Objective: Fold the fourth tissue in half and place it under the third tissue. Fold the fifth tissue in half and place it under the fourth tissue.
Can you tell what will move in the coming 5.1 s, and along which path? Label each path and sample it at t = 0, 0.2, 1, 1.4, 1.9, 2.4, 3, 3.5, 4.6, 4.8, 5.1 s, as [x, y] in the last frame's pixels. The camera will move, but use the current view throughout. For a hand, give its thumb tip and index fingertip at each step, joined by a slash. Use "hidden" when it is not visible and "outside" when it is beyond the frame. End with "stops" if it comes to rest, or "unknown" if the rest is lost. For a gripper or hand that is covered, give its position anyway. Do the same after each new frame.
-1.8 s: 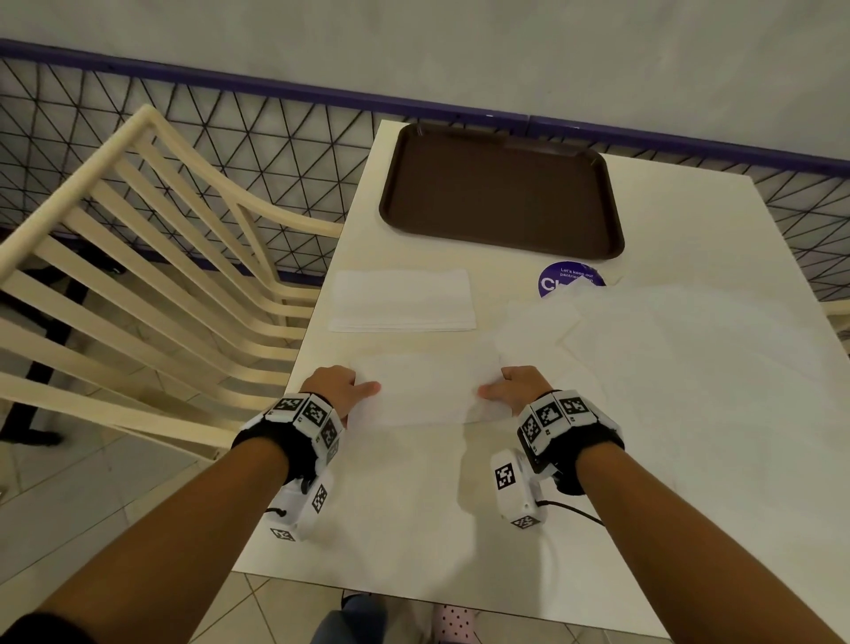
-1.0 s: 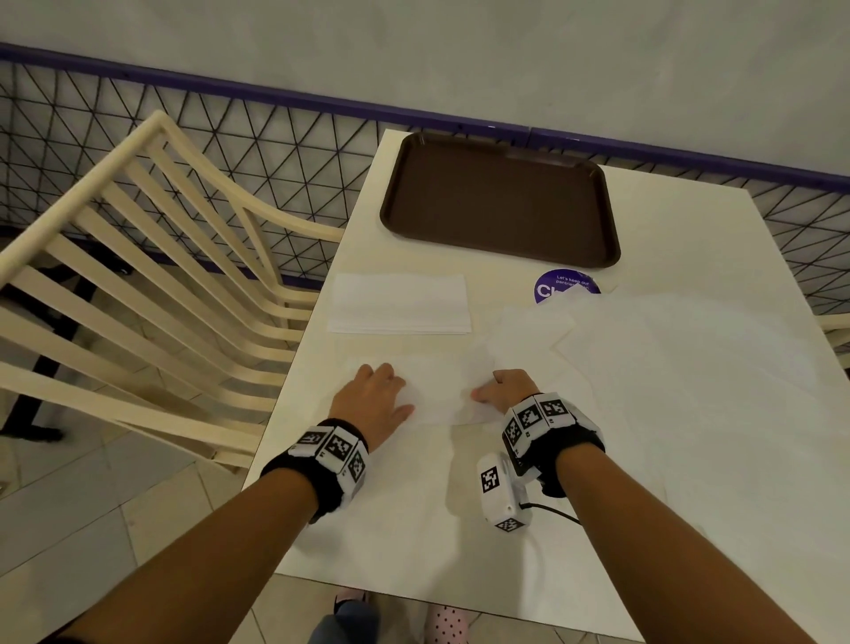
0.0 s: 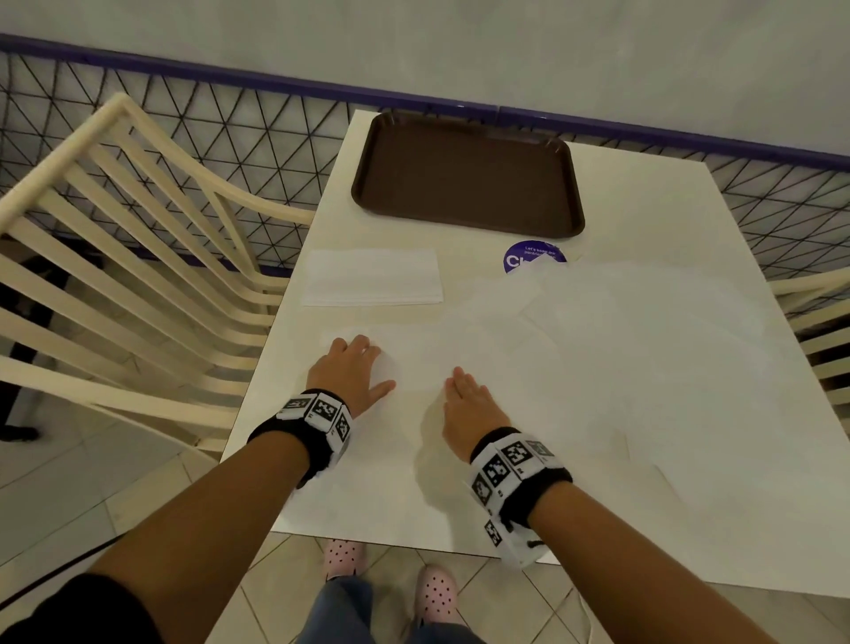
white paper tissue: [396, 359] [396, 359] [396, 359] [395, 358] [378, 272] [368, 269] [372, 276] stops
left hand: [395, 375]/[379, 344] [401, 377]/[389, 346] [342, 400]/[331, 365] [357, 371]/[375, 347] [326, 258]/[339, 256] [308, 260]/[344, 241] [348, 298]/[345, 282] [501, 319]/[509, 303] [599, 345]/[604, 338] [579, 361]/[575, 365] [576, 371]/[574, 363]
right hand: [454, 406]/[451, 372] [468, 403]/[459, 373] [451, 389]/[455, 384] [414, 391]/[430, 372] [439, 259]/[427, 260] [429, 258]/[403, 242] [425, 299]/[427, 279] [599, 388]/[616, 369] [632, 384]/[623, 387] [616, 423]/[615, 407] [618, 422]/[615, 401]

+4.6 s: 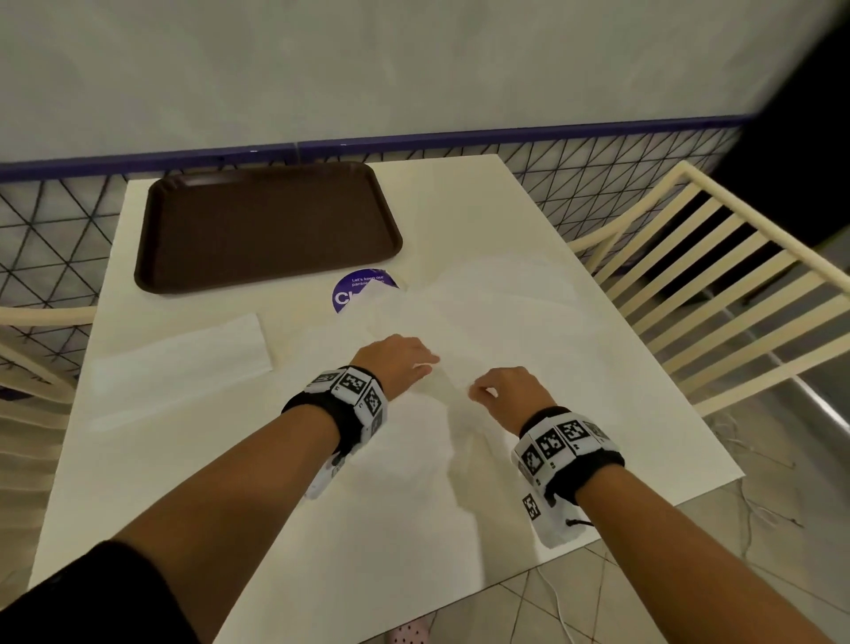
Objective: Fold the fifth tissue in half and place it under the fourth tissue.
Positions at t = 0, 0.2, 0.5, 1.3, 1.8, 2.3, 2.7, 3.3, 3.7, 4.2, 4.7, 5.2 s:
white paper tissue: hidden hidden hidden [466, 358] [469, 372] [335, 336] [193, 464] [187, 485] [180, 479] [177, 478] [186, 471] [178, 477]
left hand: [431, 363]/[438, 352] [422, 382]/[425, 384] [423, 392]/[424, 382] [450, 369]/[449, 366] [434, 388]/[429, 342] [314, 382]/[316, 375] [145, 552]/[150, 541] [113, 541]/[116, 523] [106, 523]/[104, 530] [104, 518]/[58, 546] [126, 500]/[142, 461] [182, 494]/[139, 473]
right hand: [471, 388]/[470, 391] [473, 428]/[472, 411] [475, 426]/[471, 405] [468, 401]/[475, 392] [492, 337]/[522, 355] [358, 396]/[355, 387] [239, 498]/[239, 495] [246, 452]/[254, 454] [235, 430]/[257, 432] [235, 430]/[255, 424] [235, 429]/[254, 425] [216, 431]/[229, 396]

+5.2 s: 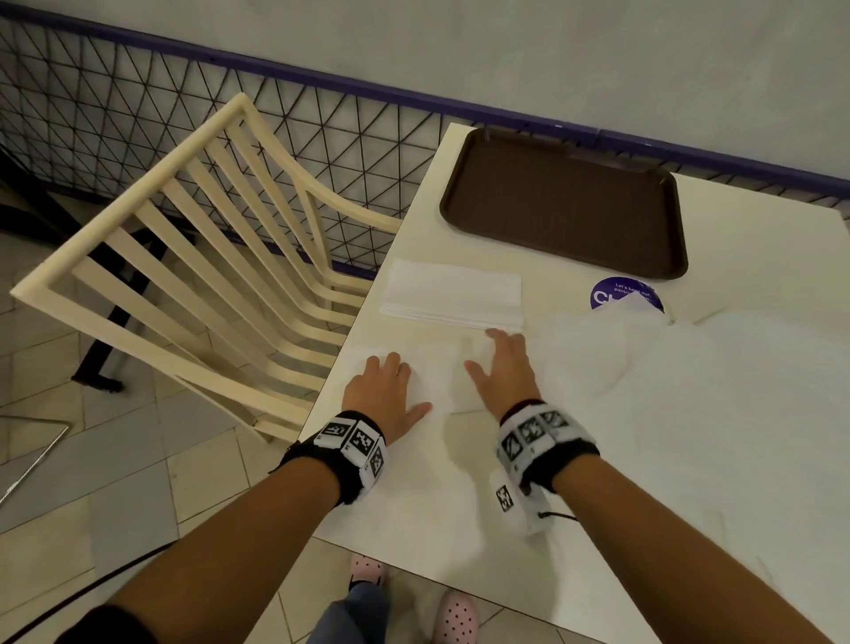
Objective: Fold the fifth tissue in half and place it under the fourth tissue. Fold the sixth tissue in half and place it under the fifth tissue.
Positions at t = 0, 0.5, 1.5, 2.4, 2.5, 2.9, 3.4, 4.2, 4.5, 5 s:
white paper tissue: [422, 377] [422, 377] [422, 377] [463, 293] [470, 273] [462, 289] [451, 293] stops
white paper tissue: hidden hidden hidden hidden hidden hidden hidden [679, 390] [697, 398] [651, 394]
left hand: [429, 395]/[401, 360] [431, 395]/[402, 359] [394, 415]/[368, 393] [416, 271]/[433, 267] [420, 230]/[439, 226] [407, 280]/[438, 257] [399, 330]/[392, 321] [562, 409]/[557, 414] [635, 396]/[641, 379] [637, 389]/[654, 387]
right hand: [471, 360]/[485, 336] [464, 433]/[459, 395] [477, 418]/[480, 409] [526, 284]/[501, 278] [545, 248]/[520, 240] [524, 290]/[497, 264] [498, 329]/[488, 299] [653, 445]/[665, 437] [673, 444]/[661, 438] [653, 423]/[643, 425]

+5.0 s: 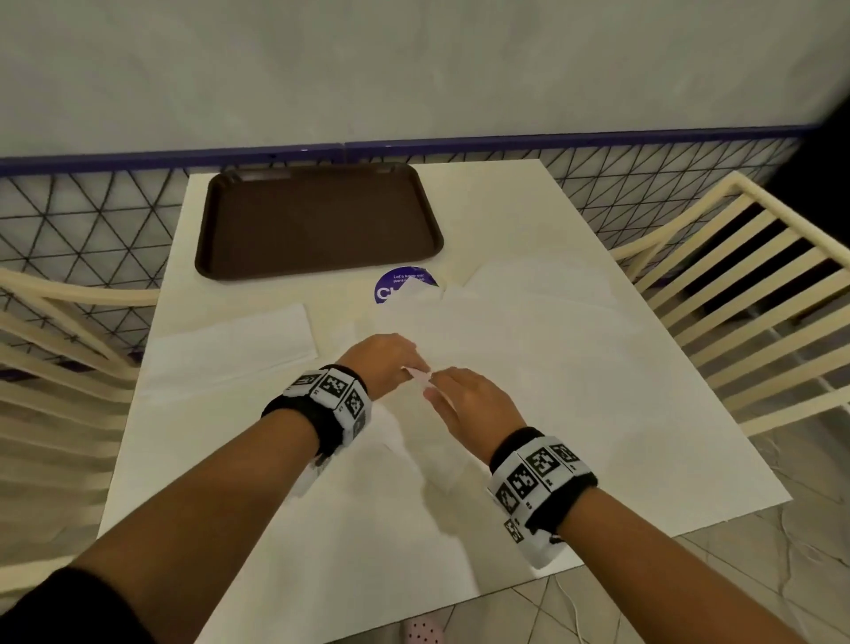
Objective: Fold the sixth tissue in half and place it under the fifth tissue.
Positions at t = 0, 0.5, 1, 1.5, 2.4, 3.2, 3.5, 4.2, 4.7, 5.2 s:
white paper tissue: [432, 365] [275, 437] [273, 457] [266, 479] [258, 460] [254, 470] [253, 472] [256, 469] [254, 470] [248, 475]
left hand: [417, 366]/[434, 357] [282, 499]/[281, 487] [217, 529]/[227, 497] [198, 510]/[196, 487] [190, 476]/[181, 500] [199, 489]/[168, 514] [195, 491]/[161, 518] [261, 481]/[252, 447] [263, 490]/[248, 450] [263, 487]/[229, 457]
right hand: [427, 393]/[427, 397] [331, 474]/[317, 467] [365, 469]/[356, 456] [325, 476]/[357, 477] [318, 442]/[330, 443] [322, 439]/[339, 452] [320, 440]/[342, 447] [321, 438]/[346, 441] [319, 439]/[344, 441] [278, 516]/[273, 481]

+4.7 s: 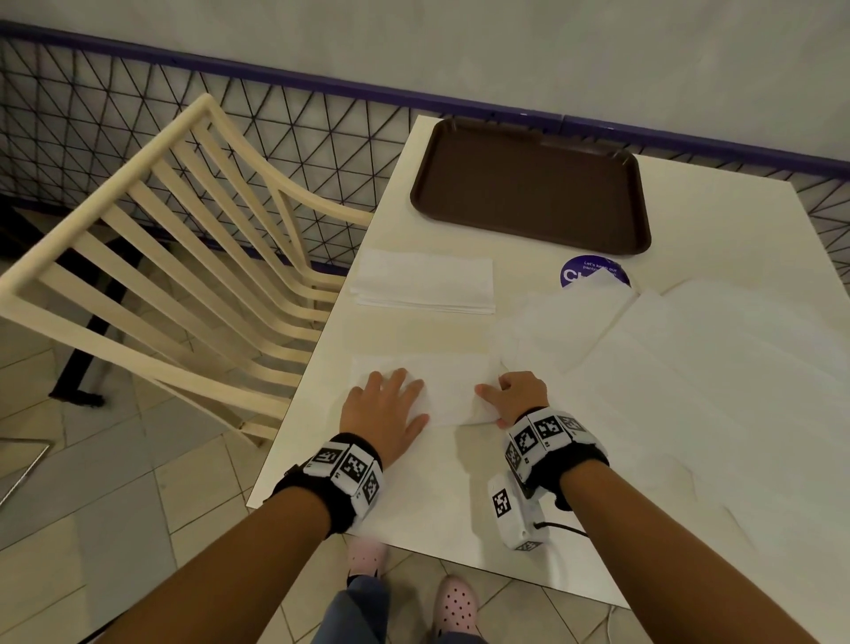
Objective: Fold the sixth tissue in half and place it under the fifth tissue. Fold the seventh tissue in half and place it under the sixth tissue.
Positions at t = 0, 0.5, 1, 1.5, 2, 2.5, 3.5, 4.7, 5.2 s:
white paper tissue: [428, 388] [426, 390] [426, 390] [426, 390] [426, 390] [426, 372] [421, 271] [425, 279] [425, 279]
white paper tissue: hidden hidden hidden hidden hidden hidden hidden [652, 359] [620, 351]
left hand: [428, 408]/[420, 369] [428, 406]/[403, 368] [402, 409]/[375, 376] [432, 439]/[430, 409] [391, 423]/[385, 381] [389, 393]/[408, 364] [338, 325]/[374, 300] [559, 389]/[577, 362] [546, 366]/[576, 355]
right hand: [476, 386]/[505, 397] [435, 435]/[434, 404] [482, 437]/[476, 401] [488, 437]/[475, 400] [469, 421]/[463, 398] [451, 414]/[457, 391] [477, 295]/[453, 269] [640, 408]/[636, 395] [615, 390]/[614, 377]

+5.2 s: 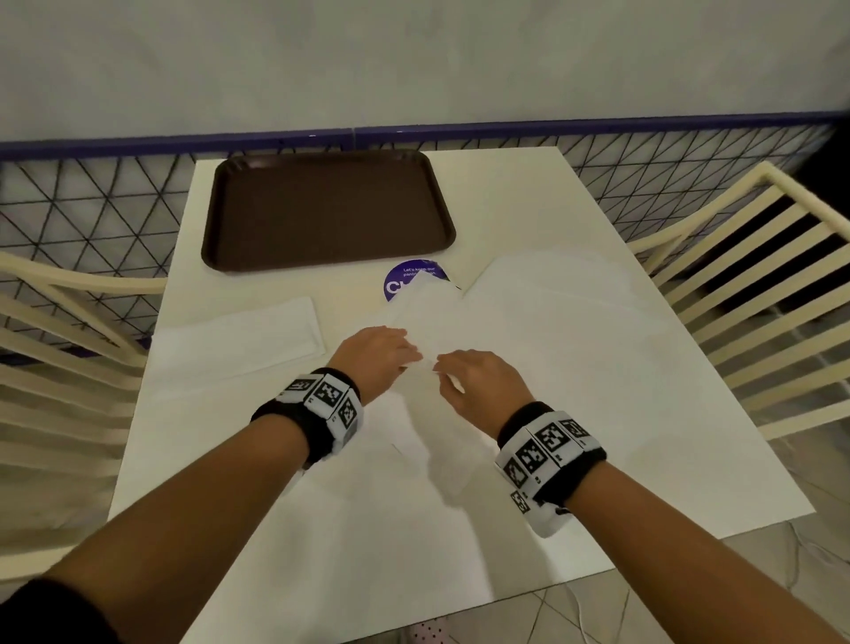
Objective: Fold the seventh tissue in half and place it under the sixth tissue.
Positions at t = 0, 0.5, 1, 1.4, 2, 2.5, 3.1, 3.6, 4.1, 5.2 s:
white paper tissue: [445, 352] [304, 438] [287, 432] [286, 428] [289, 424] [286, 427] [282, 428] [282, 428] [282, 428] [232, 303]
left hand: [383, 392]/[407, 371] [261, 487]/[260, 493] [224, 459]/[217, 470] [223, 445]/[199, 466] [219, 440]/[197, 438] [293, 445]/[290, 410] [298, 445]/[291, 407] [336, 460]/[336, 417] [227, 528]/[210, 520] [148, 288]/[189, 258]
right hand: [445, 395]/[439, 384] [361, 447]/[360, 450] [338, 417]/[354, 414] [338, 408]/[355, 408] [336, 402]/[356, 401] [332, 404]/[356, 400] [314, 474]/[301, 438] [362, 451]/[348, 422] [358, 439]/[361, 432] [284, 269]/[259, 258]

